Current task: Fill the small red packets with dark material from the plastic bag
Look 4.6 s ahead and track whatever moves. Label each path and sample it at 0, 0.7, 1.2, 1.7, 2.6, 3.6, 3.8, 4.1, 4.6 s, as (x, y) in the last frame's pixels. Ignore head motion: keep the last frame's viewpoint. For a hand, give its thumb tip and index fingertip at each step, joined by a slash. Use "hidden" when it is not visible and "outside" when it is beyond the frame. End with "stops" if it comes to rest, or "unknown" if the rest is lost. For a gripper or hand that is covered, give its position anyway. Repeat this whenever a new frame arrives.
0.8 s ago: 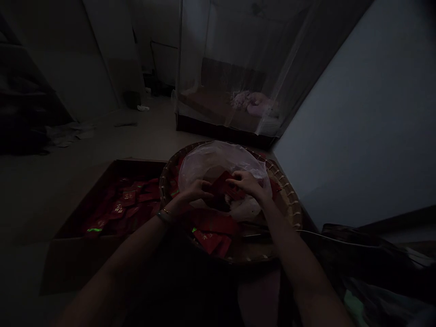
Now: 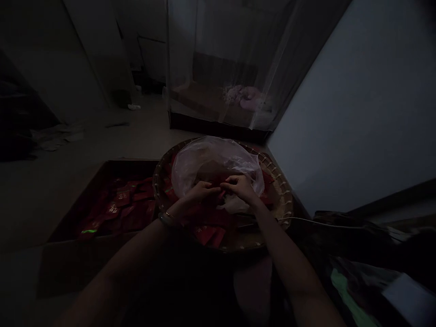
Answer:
small red packet: (217, 192) (218, 187) (223, 189) (221, 189) (221, 189) (210, 201) (198, 209) stops
small red packet: hidden hidden hidden hidden hidden hidden (224, 183) (224, 185) (216, 178)
black corded heat sealer: (251, 224) (251, 222) (243, 187) (241, 183) (245, 184) (256, 221) stops
left hand: (223, 188)/(220, 194) (224, 198)/(223, 194) (230, 203)/(230, 196) (227, 204)/(226, 200) (220, 203)/(220, 198) (202, 214)/(205, 208) (192, 217)/(198, 209) (195, 200)/(194, 201) (209, 185)/(211, 177)
right hand: (221, 185)/(223, 186) (251, 228)/(240, 213) (238, 193)/(235, 185) (231, 185)/(230, 181) (239, 188)/(237, 183) (222, 182)/(221, 193) (228, 180)/(228, 182) (232, 183)/(229, 182) (225, 177)/(223, 170)

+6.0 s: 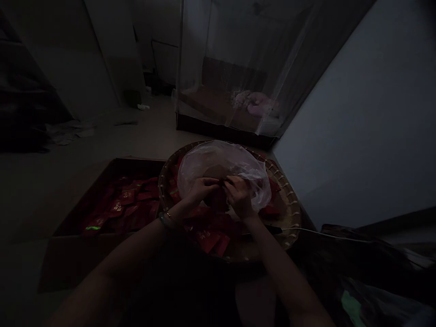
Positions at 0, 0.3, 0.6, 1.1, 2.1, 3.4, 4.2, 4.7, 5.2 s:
small red packet: (219, 192) (221, 186) (220, 184) (221, 188) (206, 181) (206, 182) (214, 185) stops
left hand: (220, 186)/(221, 183) (217, 185)/(217, 185) (215, 184)/(215, 185) (220, 194)/(225, 180) (205, 185)/(206, 177) (206, 186)/(207, 177) (214, 191)/(217, 181) unknown
right hand: (226, 187)/(221, 182) (229, 182)/(228, 184) (227, 183)/(226, 183) (224, 183)/(220, 186) (224, 200)/(218, 196) (214, 202)/(209, 200) (228, 180)/(224, 178) (221, 178)/(216, 173) unknown

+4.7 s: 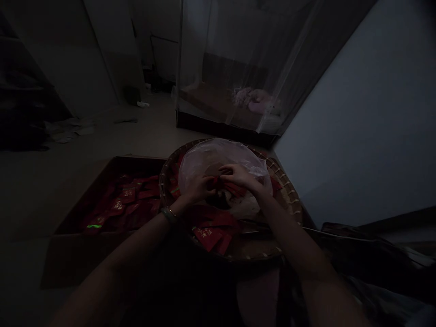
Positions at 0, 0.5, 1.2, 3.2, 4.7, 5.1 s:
small red packet: (214, 184) (213, 183) (214, 183) (226, 189) (230, 197) (225, 198)
black corded heat sealer: (262, 230) (262, 230) (262, 230) hidden (253, 195) (266, 222)

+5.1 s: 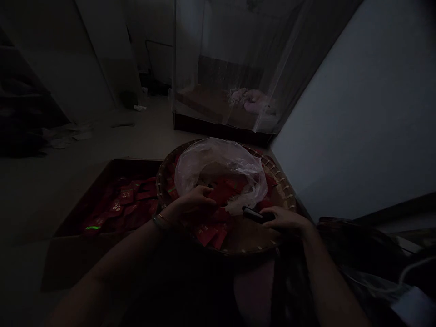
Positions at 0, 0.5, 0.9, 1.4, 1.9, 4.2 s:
small red packet: (219, 194) (215, 202) (197, 210) (197, 210) hidden hidden
black corded heat sealer: (259, 216) (256, 230) stops
left hand: (218, 206)/(222, 199) (214, 213)/(218, 208) (191, 207)/(195, 202) (209, 184)/(212, 181) (214, 173)/(218, 172) (215, 177)/(216, 176)
right hand: (261, 227)/(256, 220) (218, 188)/(220, 195) unknown

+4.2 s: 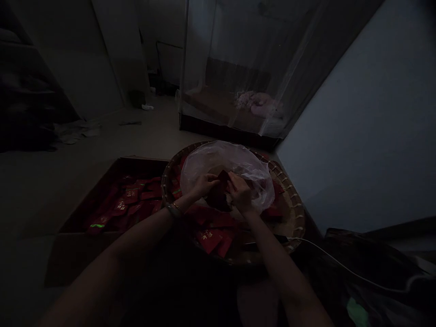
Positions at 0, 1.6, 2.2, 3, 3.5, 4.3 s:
small red packet: (222, 183) (233, 192) (224, 183) (222, 185) (210, 181) (209, 180)
left hand: (221, 181)/(223, 180) (232, 199)/(235, 178) (218, 185)/(215, 192) (215, 191)/(218, 182) (211, 186)/(211, 176) (210, 185)/(211, 176)
right hand: (229, 182)/(226, 174) (231, 182)/(231, 184) (226, 184)/(223, 184) (235, 180)/(228, 186) (236, 196)/(234, 188) (226, 192)/(227, 189)

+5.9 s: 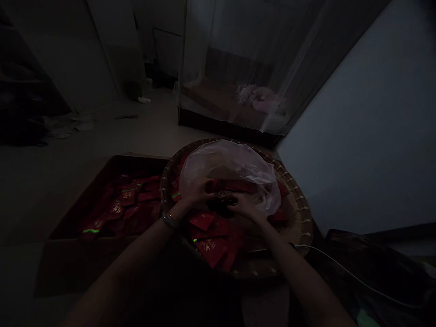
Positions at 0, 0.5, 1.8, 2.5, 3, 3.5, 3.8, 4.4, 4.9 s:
small red packet: (214, 186) (217, 189) (220, 188) (230, 192) (237, 200) (243, 208) (240, 205) (242, 208) (236, 203)
black corded heat sealer: (270, 249) (270, 249) (270, 249) (270, 249) (270, 249) (270, 249) (270, 249) (270, 249) (265, 241)
left hand: (215, 192)/(216, 181) (217, 197)/(219, 186) (221, 198)/(219, 187) (227, 200)/(226, 196) (245, 212)/(240, 203) (246, 228)/(241, 223) (247, 226)/(241, 218) (251, 221)/(248, 218) (247, 218)/(244, 210)
right hand: (229, 206)/(221, 199) (235, 187)/(230, 183) (227, 188)/(223, 184) (236, 193)/(238, 197) (244, 192)/(245, 192) (250, 218)/(249, 215) (257, 199)/(251, 200) (250, 202)/(248, 207) (264, 242)/(256, 229)

